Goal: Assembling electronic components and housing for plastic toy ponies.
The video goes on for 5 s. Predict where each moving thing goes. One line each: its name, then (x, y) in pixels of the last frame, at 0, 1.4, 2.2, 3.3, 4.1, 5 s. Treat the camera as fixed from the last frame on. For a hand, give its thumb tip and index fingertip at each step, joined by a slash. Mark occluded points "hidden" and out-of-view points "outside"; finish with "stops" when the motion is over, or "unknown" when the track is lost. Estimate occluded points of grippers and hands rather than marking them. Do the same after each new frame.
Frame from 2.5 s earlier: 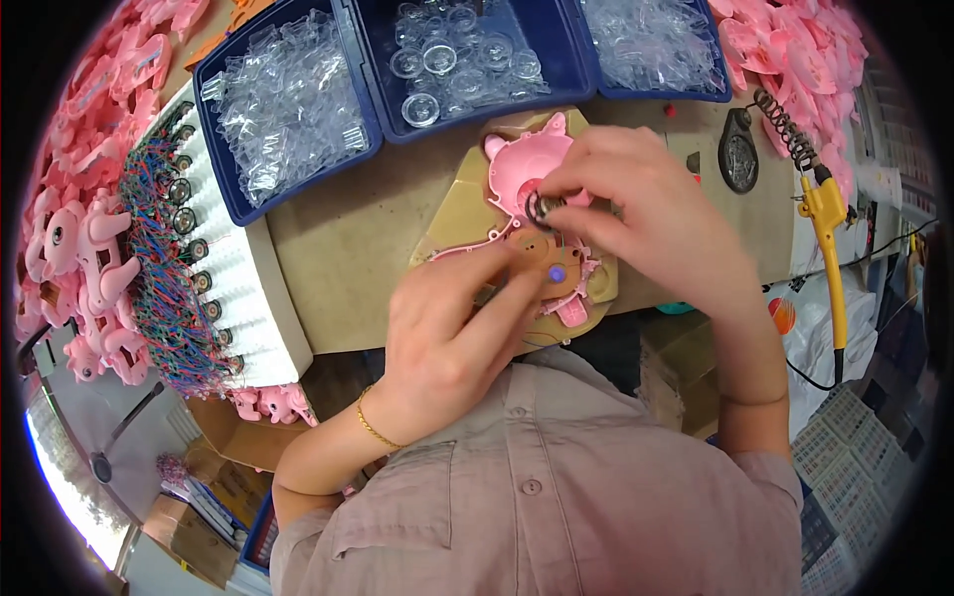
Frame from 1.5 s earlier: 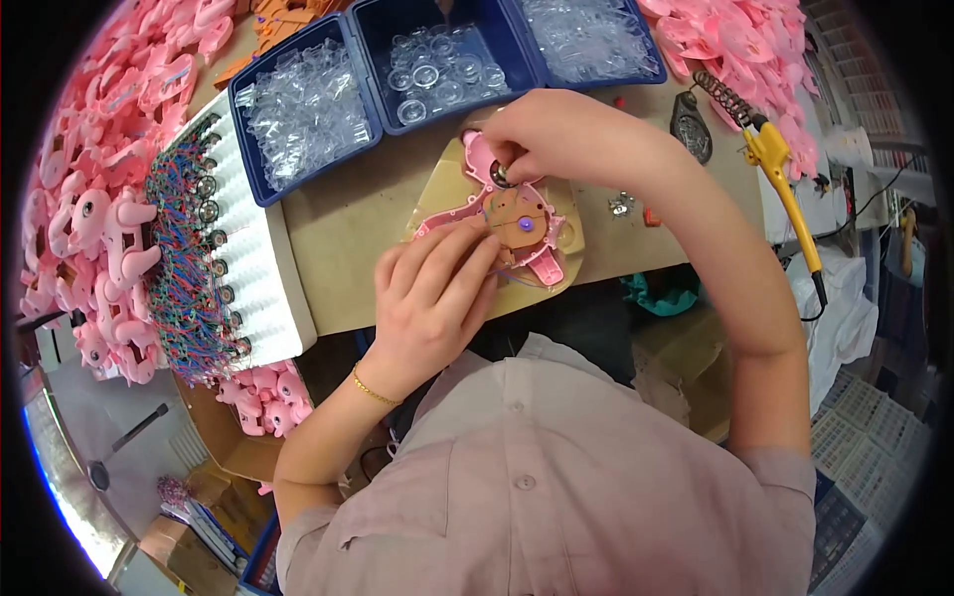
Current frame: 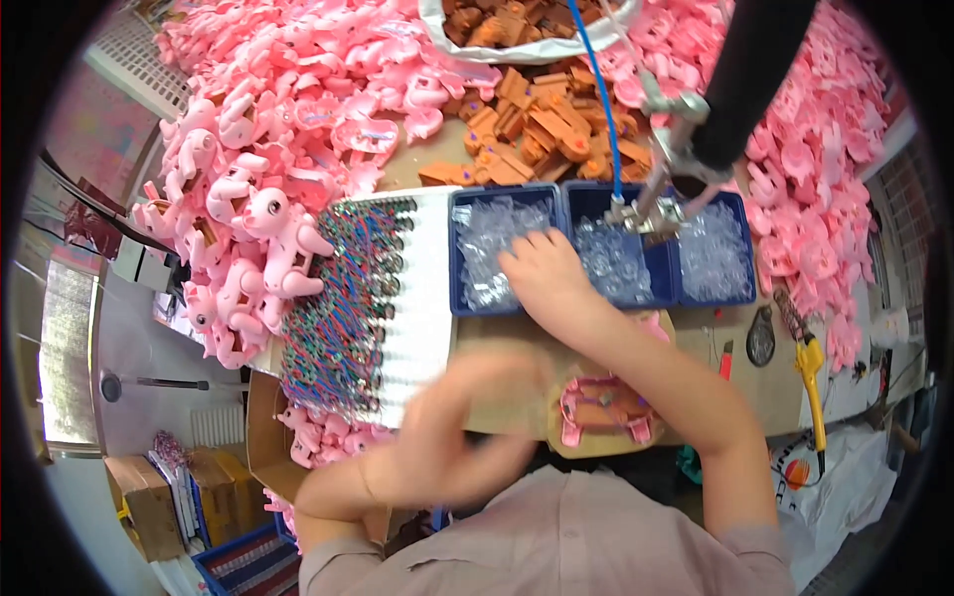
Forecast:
pink pony shell half with legs: hidden (413, 385) (406, 377) (549, 363) (585, 373) (589, 373)
clear plastic dome piece: hidden (701, 378) (658, 408) (660, 408) hidden hidden
left hand: (508, 404)/(518, 355) (378, 413)/(355, 383) (409, 423)/(399, 356) (552, 400)/(546, 377) (589, 416)/(581, 398) (588, 414)/(577, 383)
right hand: (523, 268)/(519, 264) (701, 372)/(702, 349) (663, 424)/(669, 402) (615, 446)/(608, 431) (603, 414)/(607, 399) (601, 410)/(611, 402)

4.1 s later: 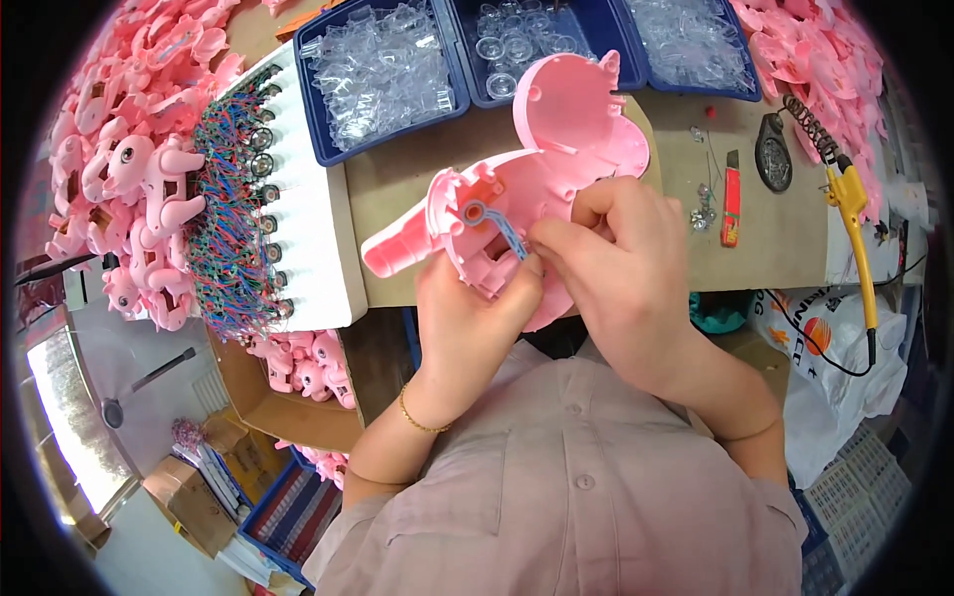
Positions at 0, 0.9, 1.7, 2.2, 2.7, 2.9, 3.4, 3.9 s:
pink pony shell half with legs: (514, 194) (523, 193) (617, 201) (614, 193) (569, 209) (573, 225) (562, 227) (604, 204)
left hand: (534, 259)/(518, 233) (534, 257)/(511, 213) (554, 244)/(550, 218) (559, 298)/(587, 251) (549, 306)/(576, 260) (515, 348)/(543, 315) (484, 280)/(483, 246) (567, 283)/(613, 183)
right hand: (555, 254)/(552, 229) (552, 248)/(562, 233) (625, 258)/(568, 172) (609, 230)/(599, 197) (598, 254)/(540, 169) (612, 271)/(543, 197) (613, 257)/(534, 197) (668, 270)/(663, 271)

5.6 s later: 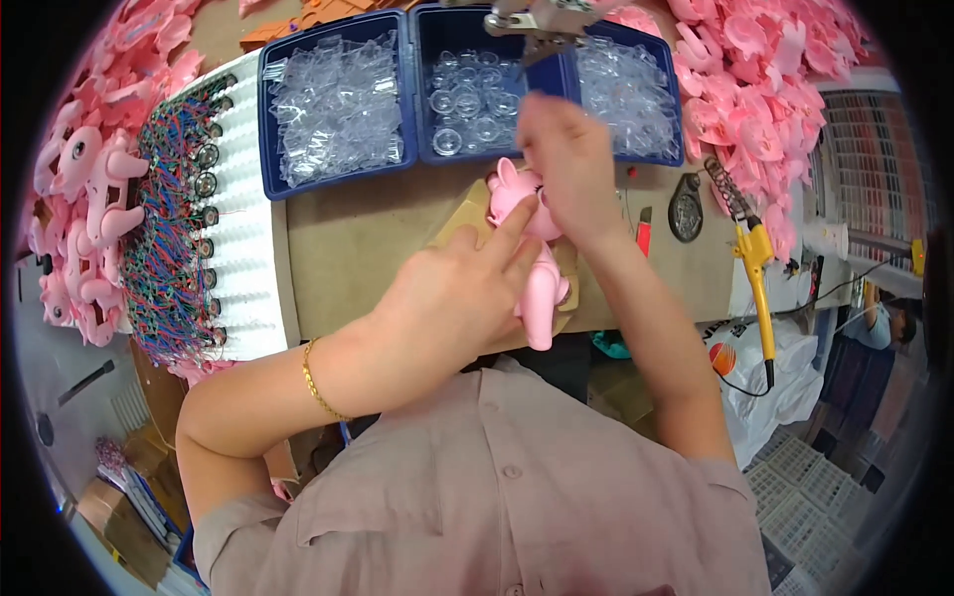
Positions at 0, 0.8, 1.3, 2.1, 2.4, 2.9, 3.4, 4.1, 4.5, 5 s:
pink pony shell half with orange gearbox: hidden (511, 307) (533, 376) (580, 411) (595, 363) (543, 428) (513, 381) (550, 302) (443, 422) (547, 459)
pink pony shell half with legs: (534, 253) (523, 253) (522, 321) (571, 349) (588, 299) (535, 348) (508, 305) (565, 342) (506, 393) (504, 447)
clear plastic dome piece: hidden hidden hidden hidden hidden hidden hidden hidden (485, 479) (509, 517)
left hand: (507, 319)/(525, 249) (509, 298)/(485, 252) (502, 395)/(522, 339) (532, 373)/(554, 287) (537, 346)/(551, 308) (531, 376)/(541, 297) (509, 385)/(515, 315) (534, 410)/(481, 277) (462, 356)/(469, 264) (514, 461)/(536, 389)
right hand: (530, 104)/(522, 143) (538, 176)/(540, 163) (537, 459)/(557, 302) (769, 316)/(633, 353) (756, 295)/(648, 292) (590, 484)/(601, 448) (564, 442)/(554, 260) (702, 325)/(677, 168) (503, 416)/(478, 254) (561, 467)/(508, 420)

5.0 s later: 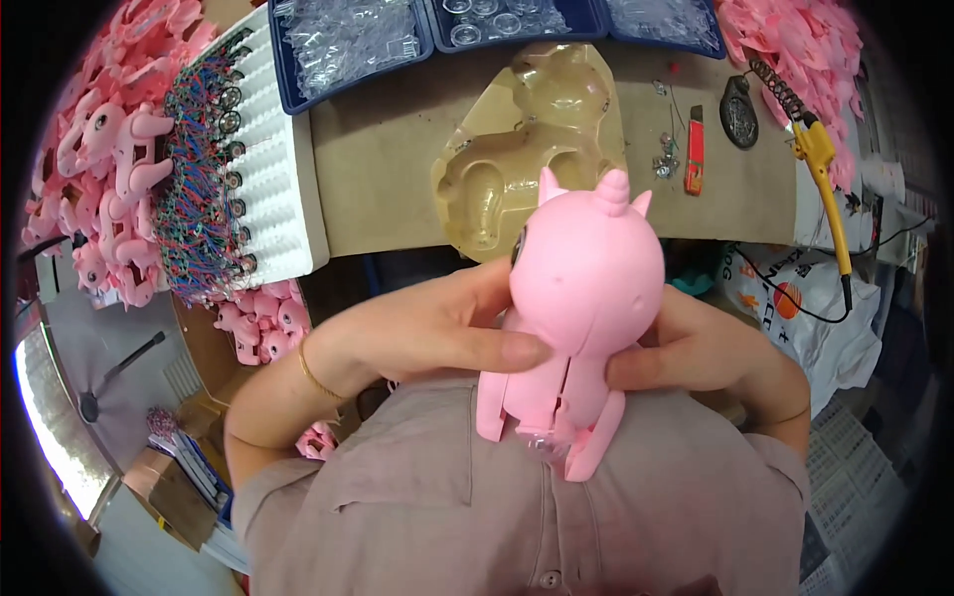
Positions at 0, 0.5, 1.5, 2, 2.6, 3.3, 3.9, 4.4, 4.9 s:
pink pony shell half with orange gearbox: (593, 365) (578, 373) (581, 311) (585, 352) (591, 338) (584, 312) (568, 343) (561, 341) (625, 368)
pink pony shell half with legs: (540, 350) (530, 360) (531, 307) (538, 346) (545, 335) (572, 274) (572, 294) (558, 297) (588, 321)
clear plastic dome piece: (543, 444) (544, 444) (556, 376) (562, 414) (565, 403) (509, 319) (523, 346) (538, 373) (554, 402)
left hand: (548, 360)/(583, 286) (526, 381)/(571, 320) (545, 258)/(538, 150) (548, 322)/(548, 201) (555, 314)/(550, 188) (509, 386)/(551, 257) (539, 371)/(564, 273) (533, 370)/(547, 285) (524, 408)/(542, 276)
right hand: (609, 373)/(547, 320) (568, 371)/(524, 338) (591, 280)/(568, 149) (589, 338)/(568, 209) (599, 322)/(583, 184) (610, 353)/(650, 196) (596, 378)/(650, 286) (590, 367)/(630, 284) (656, 372)/(705, 244)

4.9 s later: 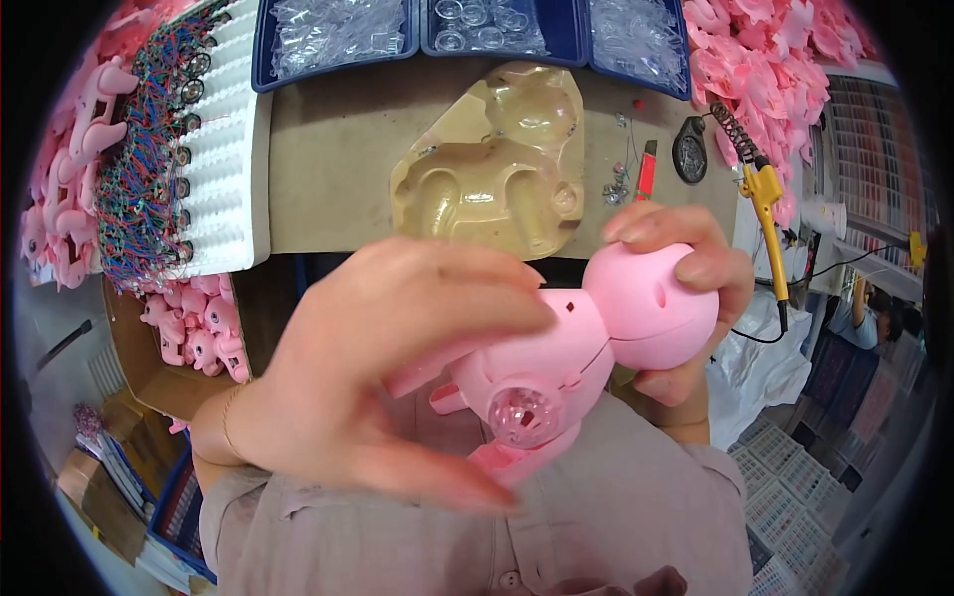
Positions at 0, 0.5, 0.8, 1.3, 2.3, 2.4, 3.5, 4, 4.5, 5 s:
pink pony shell half with orange gearbox: (596, 380) (581, 302) (572, 292) (510, 333) (539, 371) (538, 374) (528, 332) (554, 350) (559, 345) (587, 359)
pink pony shell half with legs: (555, 335) (519, 286) (472, 254) (448, 369) (488, 364) (488, 367) (488, 323) (512, 345) (513, 340) (511, 333)
clear plastic dome piece: (520, 414) (546, 397) hidden hidden (524, 435) (525, 435) (496, 387) (528, 408) (535, 403) (557, 462)
left hand: (501, 419)/(521, 289) (526, 293)/(541, 241) (523, 345)/(429, 128) (478, 436)/(503, 266) (507, 379)/(512, 286) (505, 378)/(515, 291) (518, 273)/(486, 160) (530, 321)/(539, 196) (543, 313)/(535, 185) (411, 391)/(534, 298)
right hand: (615, 385)/(676, 270) (586, 269)/(610, 122) (551, 347)/(520, 193) (512, 406)/(467, 352) (540, 359)/(494, 325) (539, 363)/(492, 331) (545, 327)/(533, 278) (557, 339)/(559, 213) (561, 336)/(562, 196) (612, 381)/(618, 110)

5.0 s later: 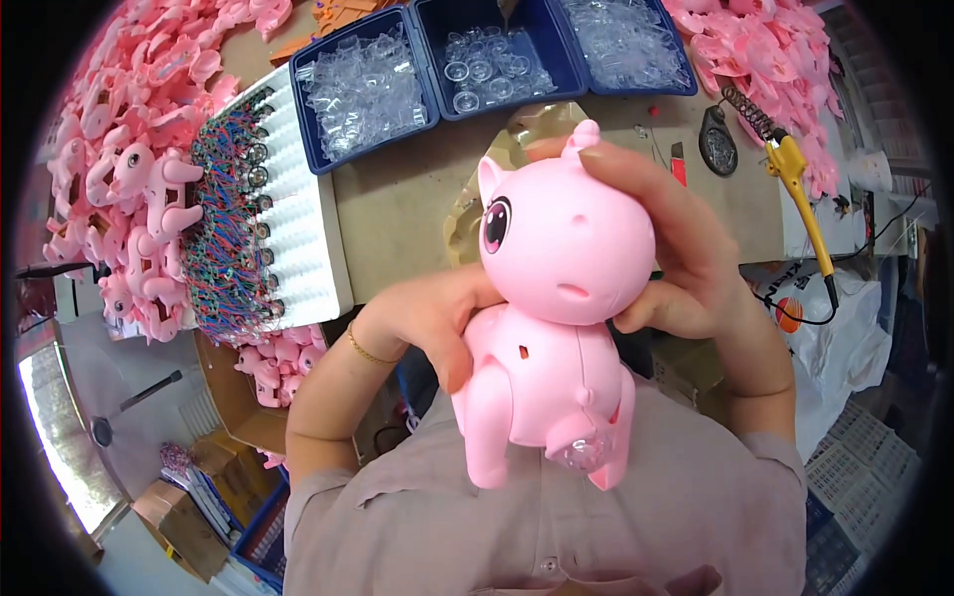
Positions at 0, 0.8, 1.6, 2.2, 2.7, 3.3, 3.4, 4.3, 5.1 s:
pink pony shell half with orange gearbox: (601, 358) (635, 329) (631, 323) (635, 299) (585, 249) (580, 256) (578, 256) (579, 249) (551, 187)
pink pony shell half with legs: (534, 343) (611, 248) (609, 233) (570, 256) (553, 196) (550, 202) (549, 200) (542, 200) (519, 177)
clear plastic dome piece: (581, 448) hidden hidden (646, 306) (589, 221) (590, 230) (586, 229) (584, 231) (571, 217)
left hand: (466, 398)/(569, 314) (546, 303)/(567, 206) (550, 291)/(559, 204) (562, 316)/(552, 242) (522, 266)/(530, 185) (529, 261)/(555, 184) (519, 258)/(556, 180) (511, 257)/(544, 175) (507, 274)/(481, 157)
right hand: (615, 372)/(566, 151) (812, 250)/(715, 198) (824, 228)/(731, 204) (635, 218)/(599, 99) (599, 223)/(599, 191) (588, 248)/(600, 217) (586, 248)/(598, 217) (591, 248)/(600, 221) (566, 245)/(585, 197)

